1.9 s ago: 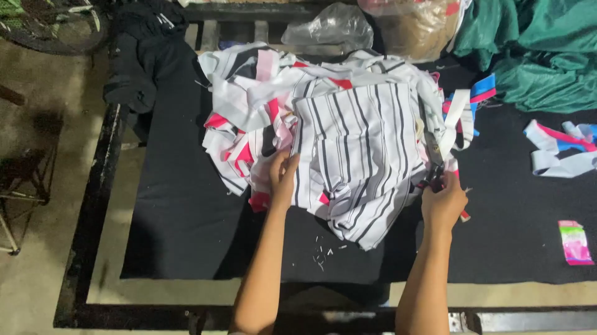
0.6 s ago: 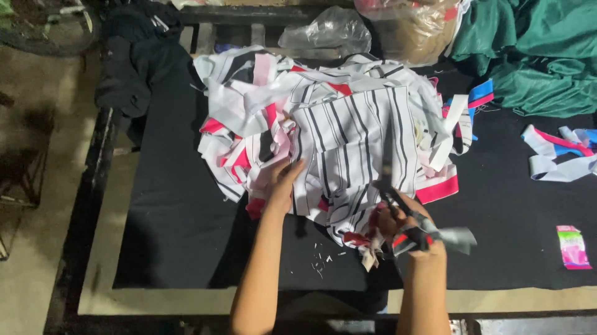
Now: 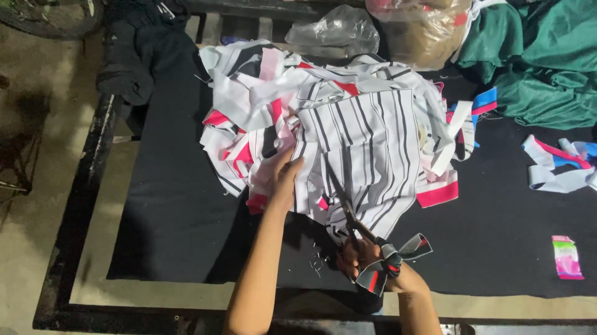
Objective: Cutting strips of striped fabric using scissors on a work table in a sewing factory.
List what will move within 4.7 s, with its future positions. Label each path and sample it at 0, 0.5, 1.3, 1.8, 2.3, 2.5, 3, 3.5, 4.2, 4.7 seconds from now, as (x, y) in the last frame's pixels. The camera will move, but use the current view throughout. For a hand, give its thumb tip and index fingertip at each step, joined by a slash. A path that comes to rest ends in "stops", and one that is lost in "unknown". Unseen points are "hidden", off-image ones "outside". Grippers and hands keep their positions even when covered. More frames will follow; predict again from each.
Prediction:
large tailor scissors: (347, 207) (335, 203) (338, 208) (336, 193) (329, 195) (325, 214) (317, 200) (316, 202) (325, 192) (326, 194)
white fabric panel with black stripes: (358, 158) (357, 156) (360, 161) (364, 160) (363, 165) stops
left hand: (301, 160)/(295, 149) (302, 159)/(299, 147) (300, 160)/(298, 166) (314, 162)/(311, 162) (297, 164)/(296, 168) (293, 146)/(294, 152) (279, 154)/(288, 174) (274, 152)/(282, 150) (289, 157)/(290, 162) (292, 154)/(293, 157)
right hand: (369, 245)/(359, 262) (349, 229)/(340, 202) (364, 246)/(342, 209) (342, 251)/(340, 203) (332, 253)/(332, 197) (330, 260)/(326, 202) (324, 256)/(317, 210) (325, 243)/(318, 233) (333, 229)/(325, 224) (329, 228)/(328, 224)

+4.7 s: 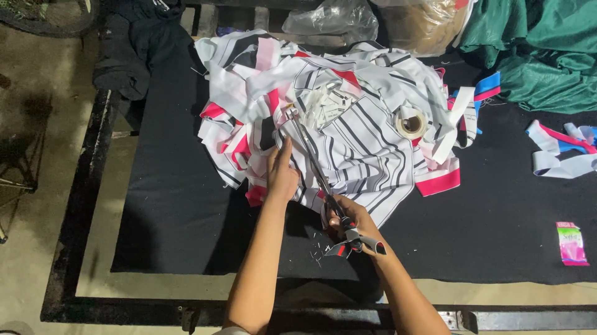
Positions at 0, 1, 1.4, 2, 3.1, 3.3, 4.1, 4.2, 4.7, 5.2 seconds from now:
large tailor scissors: (323, 183) (323, 184) (323, 183) (323, 183) (332, 180) (334, 178) (332, 176) stops
left hand: (288, 144)/(290, 147) (281, 142)/(286, 146) (280, 144)/(286, 146) (279, 143)/(285, 145) (304, 143)/(315, 147) (310, 147)/(320, 154) (305, 149)/(316, 161) (305, 145)/(317, 156) (304, 147)/(315, 155) (301, 147)/(313, 148)

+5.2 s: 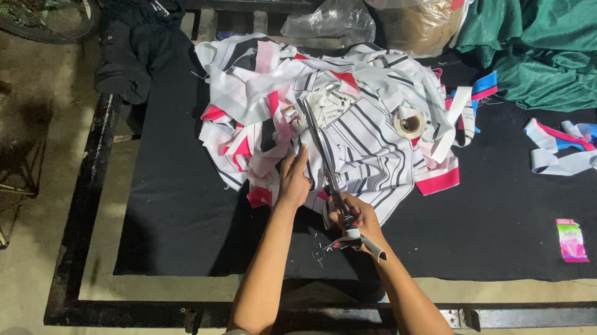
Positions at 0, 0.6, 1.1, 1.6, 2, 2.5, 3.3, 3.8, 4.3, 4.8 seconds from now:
large tailor scissors: (330, 176) (329, 175) (385, 159) (396, 158) stops
white fabric panel with black stripes: (363, 158) (362, 157) (349, 152) stops
narrow striped fabric strip: hidden hidden (302, 168) (292, 170) (293, 169) (327, 206) (349, 186) (341, 199) stops
left hand: (301, 148)/(313, 149) (302, 146)/(315, 152) (290, 147)/(301, 145) (286, 148)/(290, 152) (297, 155)/(294, 158) (330, 192)/(333, 188) (350, 210)/(353, 167) (344, 198)/(333, 208) (346, 185)/(337, 182) (345, 193)/(347, 172)
right hand: (330, 209)/(330, 207) (329, 211)/(332, 209) (366, 193)/(389, 176) (381, 197)/(408, 174) (375, 198)/(395, 179) (321, 222)/(327, 221) (372, 198)/(385, 193) (353, 203)/(367, 169) (338, 208)/(352, 178) (339, 208)/(353, 179)

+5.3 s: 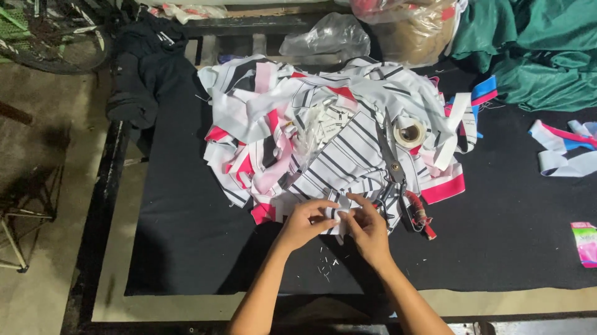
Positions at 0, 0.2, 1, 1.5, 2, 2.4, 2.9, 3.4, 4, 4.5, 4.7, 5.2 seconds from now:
narrow striped fabric strip: (338, 214) (340, 209) (336, 210) (332, 207) (339, 209) (357, 212) (379, 210) (390, 95) (249, 79) (271, 108) (269, 124) (269, 124)
left hand: (339, 222)/(341, 205) (338, 214)/(340, 201) (336, 212)/(334, 201) (335, 211)/(332, 194) (341, 215)/(325, 215) (352, 230)/(339, 218) (357, 234)/(342, 240) (328, 202)/(329, 203) (330, 205)/(328, 203) (328, 202)/(328, 206) (323, 205)/(318, 184) (325, 202)/(318, 191)
right hand: (339, 215)/(345, 194) (340, 218)/(347, 193) (332, 221)/(336, 204) (340, 215)/(336, 215) (350, 210)/(346, 219) (381, 202)/(371, 208) (426, 194)/(417, 197) (433, 67)/(423, 66) (294, 29)/(295, 32) (288, 65)/(299, 68) (324, 100)/(329, 90) (378, 145)/(379, 140)

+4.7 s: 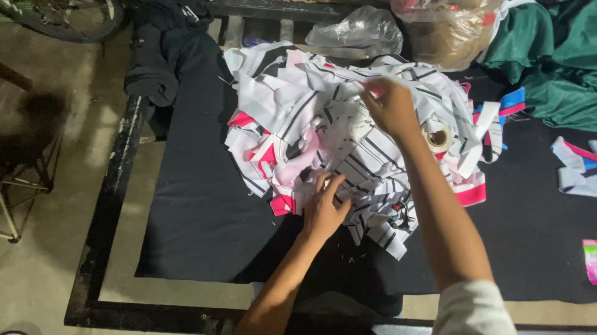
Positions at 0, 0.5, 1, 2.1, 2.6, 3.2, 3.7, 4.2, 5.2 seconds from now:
white fabric panel with black stripes: (370, 170) (375, 171) (394, 178) hidden (585, 130) (423, 119) (369, 155) (366, 159) (370, 152)
left hand: (347, 202)/(344, 180) (349, 199)/(344, 187) (333, 171)/(334, 168) unknown
right hand: (361, 95)/(366, 84) (406, 146)/(407, 141) (470, 132)/(465, 132) unknown

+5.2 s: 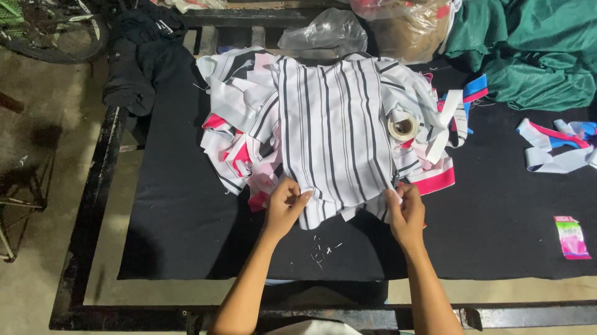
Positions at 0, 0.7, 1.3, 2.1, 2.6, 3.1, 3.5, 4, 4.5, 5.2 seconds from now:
white fabric panel with black stripes: (336, 140) (337, 141) (330, 129) (330, 120) stops
left hand: (309, 192)/(297, 195) (310, 204)/(312, 195) (313, 160)/(312, 160) (299, 165)/(276, 146) (300, 174)/(284, 150) (306, 173)/(305, 159) (308, 176)/(306, 160) (313, 172)/(308, 158) (307, 173)/(302, 157) (303, 170)/(296, 155)
right hand: (391, 192)/(396, 197) (385, 193)/(385, 180) (380, 145)/(379, 145) (388, 151)/(401, 137) (393, 163)/(407, 150) (397, 186)/(410, 177) (372, 201)/(395, 178) (376, 202)/(396, 176) stops

